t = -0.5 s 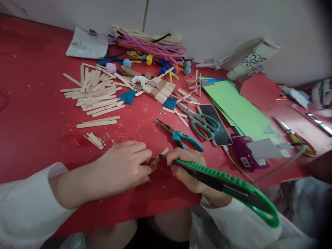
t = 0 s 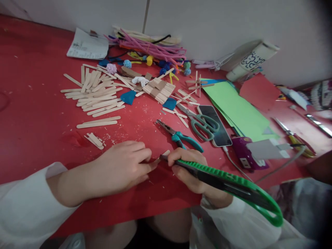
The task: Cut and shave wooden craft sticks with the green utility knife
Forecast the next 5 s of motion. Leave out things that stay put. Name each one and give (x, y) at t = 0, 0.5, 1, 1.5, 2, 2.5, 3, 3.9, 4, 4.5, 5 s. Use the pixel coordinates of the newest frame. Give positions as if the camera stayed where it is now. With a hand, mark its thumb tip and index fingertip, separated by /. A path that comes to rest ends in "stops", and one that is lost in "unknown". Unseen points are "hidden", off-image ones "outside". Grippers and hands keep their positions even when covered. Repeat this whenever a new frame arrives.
green utility knife: (222, 183) (220, 182) (219, 182) (213, 181) (204, 174) (224, 165) (214, 182) (206, 171) (207, 173) (203, 175) (200, 176)
wooden craft stick: (158, 160) (157, 160) (158, 160) (157, 159) (153, 159) (158, 152) (152, 146) stops
left hand: (149, 172)/(147, 170) (149, 171)/(143, 174) (148, 170)/(143, 173) (147, 171)/(144, 173) (145, 162)/(144, 161) (144, 154)/(144, 155) (146, 145)/(144, 147) (150, 171)/(150, 152) (151, 171)/(150, 153) (151, 174)/(151, 153) (152, 177)/(151, 155)
right hand: (176, 165)/(173, 171) (174, 165)/(171, 172) (170, 166)/(170, 172) (171, 166)/(171, 172) (172, 165)/(169, 168) (185, 151)/(181, 151) (180, 155)/(176, 149) (175, 146)/(169, 142) (174, 146)/(168, 143) (170, 148)/(165, 144) (169, 150)/(163, 145)

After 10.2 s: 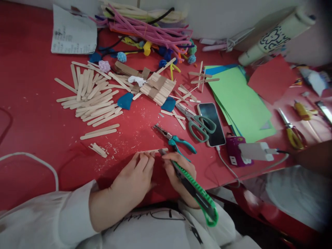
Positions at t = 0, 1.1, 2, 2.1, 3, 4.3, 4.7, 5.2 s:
green utility knife: (193, 187) (186, 188) (188, 188) (189, 187) (186, 189) (189, 189) stops
left hand: (152, 178)/(152, 156) (148, 175)/(150, 159) (154, 180)/(152, 158) (154, 180)/(152, 158) (147, 173)/(150, 161) (152, 178)/(151, 158) stops

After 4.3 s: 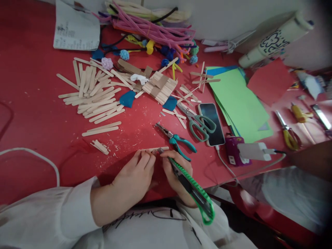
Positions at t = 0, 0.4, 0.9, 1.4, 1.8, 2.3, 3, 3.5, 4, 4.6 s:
green utility knife: (190, 185) (191, 187) (190, 186) (195, 185) (191, 185) (190, 183) (189, 184) (193, 175) (197, 186) (216, 178)
wooden craft stick: (154, 149) (154, 149) (154, 149) (154, 149) (154, 149) (154, 149) (153, 149) (153, 150) (156, 150) (147, 151)
left hand: (153, 176)/(152, 155) (153, 176)/(153, 155) (153, 176)/(153, 155) (154, 177)/(152, 156) (150, 172)/(152, 156) (148, 171)/(151, 158) (151, 173)/(151, 157) (154, 178)/(151, 158) (153, 169)/(152, 153) (138, 155)/(140, 153)
right hand: (167, 157)/(161, 158) (168, 158)/(162, 158) (167, 158)/(162, 159) (168, 156)/(163, 158) (167, 157)/(162, 158) (165, 157)/(159, 157) (167, 157)/(161, 158) (164, 152)/(158, 156) (172, 158)/(168, 157) (187, 154)/(182, 152)

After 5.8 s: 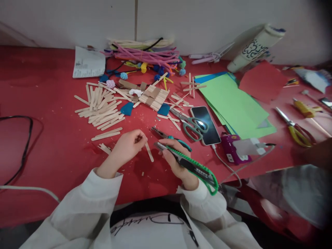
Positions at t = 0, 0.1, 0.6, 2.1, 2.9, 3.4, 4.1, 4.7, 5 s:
green utility knife: (190, 165) (185, 168) (175, 171) (175, 170) (174, 171) (170, 172) (178, 158) (181, 175) (184, 171)
left hand: (146, 138)/(143, 142) (145, 139)/(143, 141) (143, 142)/(142, 138) (144, 143)/(141, 141) (144, 143)/(141, 141) (144, 143)/(141, 141) (143, 142)/(142, 140) (144, 145)/(140, 145) (146, 149)/(142, 149)
right hand: (164, 150)/(161, 145) (160, 153)/(158, 149) (155, 157)/(151, 155) (155, 156)/(150, 154) (154, 156)/(150, 155) (152, 156)/(147, 154) (155, 149)/(154, 148) (159, 157)/(157, 156) (162, 153)/(160, 151)

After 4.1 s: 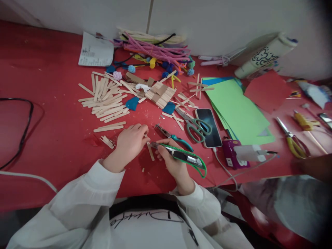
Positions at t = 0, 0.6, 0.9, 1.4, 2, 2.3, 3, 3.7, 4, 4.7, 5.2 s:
green utility knife: (181, 156) (184, 174) (188, 170) (188, 167) (187, 165) (185, 166) (183, 166) (184, 168) (182, 168) (182, 169) (189, 171)
left hand: (147, 138)/(146, 136) (147, 141)/(143, 141) (149, 145)/(145, 145) (150, 146)/(158, 142) (150, 145)/(153, 142) (148, 145)/(153, 142) (148, 145)/(153, 141) (150, 148)/(148, 145) (148, 146)/(146, 146) stops
right hand: (159, 146)/(157, 145) (163, 154)/(161, 153) (166, 151)/(164, 148) (165, 150)/(162, 148) (164, 151)/(160, 148) (163, 150)/(159, 148) (162, 151)/(158, 148) (163, 150)/(159, 148) (162, 151)/(158, 149) (163, 151)/(159, 149) (166, 151)/(163, 149)

